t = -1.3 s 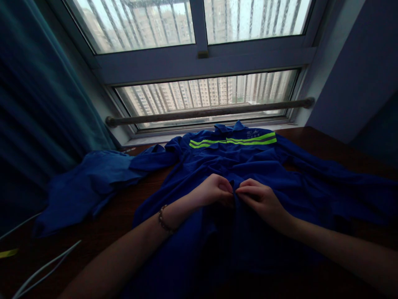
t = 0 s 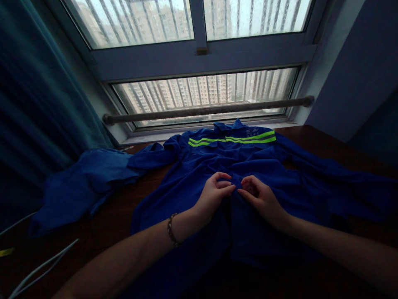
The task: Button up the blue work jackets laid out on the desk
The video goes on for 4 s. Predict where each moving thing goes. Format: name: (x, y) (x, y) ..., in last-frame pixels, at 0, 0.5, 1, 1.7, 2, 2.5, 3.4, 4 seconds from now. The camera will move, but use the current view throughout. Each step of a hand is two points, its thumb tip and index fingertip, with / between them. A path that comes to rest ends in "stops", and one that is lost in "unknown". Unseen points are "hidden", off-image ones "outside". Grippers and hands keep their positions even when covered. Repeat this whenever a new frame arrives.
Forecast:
left hand: (238, 186)/(231, 179) (227, 182)/(225, 169) (215, 216)/(217, 216) (218, 209)/(209, 209) (225, 215)/(227, 209) (235, 207)/(233, 204) (243, 195)/(236, 194) (240, 198)/(240, 182)
right hand: (239, 191)/(241, 187) (237, 206)/(232, 198) (244, 204)/(238, 203) (242, 184)/(242, 185) (240, 188)/(242, 183) (243, 186)/(241, 184) (242, 196)/(244, 188) (243, 191)/(241, 189)

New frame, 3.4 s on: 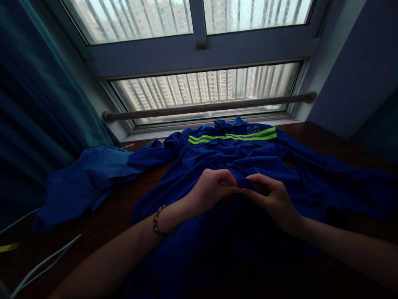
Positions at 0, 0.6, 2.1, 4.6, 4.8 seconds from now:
left hand: (243, 191)/(236, 190) (240, 194)/(240, 178) (239, 196)/(231, 181) (192, 159)/(188, 154) (193, 159)/(188, 154)
right hand: (242, 192)/(243, 185) (243, 187)/(241, 185) (255, 181)/(245, 172) unknown

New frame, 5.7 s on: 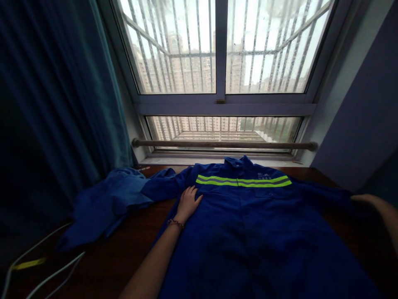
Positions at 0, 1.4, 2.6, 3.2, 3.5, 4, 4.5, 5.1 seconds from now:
left hand: (202, 195)/(198, 189) (190, 183)/(197, 185) (199, 179)/(196, 173) unknown

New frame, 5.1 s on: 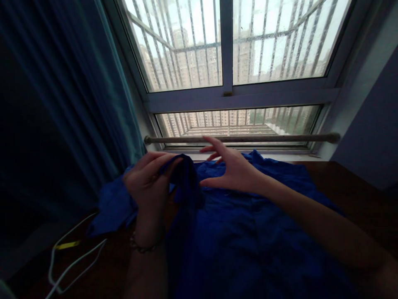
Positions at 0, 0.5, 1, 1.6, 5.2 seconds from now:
left hand: (181, 160)/(180, 157) (184, 155)/(173, 141) (218, 177)/(214, 171) (208, 177)/(203, 174) (210, 201)/(219, 189)
right hand: (203, 188)/(203, 143) (215, 153)/(215, 155) unknown

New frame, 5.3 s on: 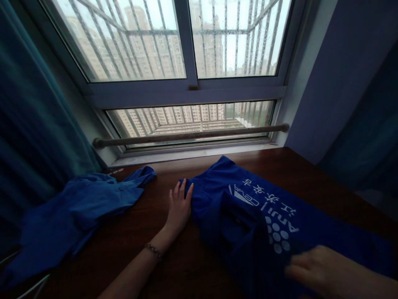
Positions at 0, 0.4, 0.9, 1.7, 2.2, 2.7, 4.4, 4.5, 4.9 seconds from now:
dark blue work jacket: (269, 223) (261, 212) (261, 208) (311, 205) (319, 198) (314, 197) (330, 201) stops
left hand: (188, 199)/(195, 185) (192, 208)/(198, 195) (194, 205)/(196, 191) unknown
right hand: (284, 271)/(280, 270) (206, 229)/(199, 207) (212, 213)/(207, 196) (262, 182)/(259, 173) (274, 170)/(270, 163) (266, 162)/(269, 162) unknown

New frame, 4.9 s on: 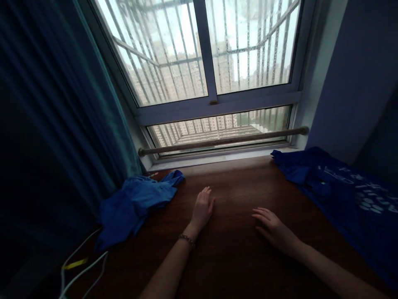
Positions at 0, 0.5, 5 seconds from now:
light blue work jacket: (132, 205) (133, 205) (251, 260)
left hand: (212, 198)/(212, 190) (169, 201)/(168, 201) (203, 202)/(190, 194)
right hand: (260, 227)/(252, 217) (264, 219)/(258, 212) (336, 209)/(332, 215)

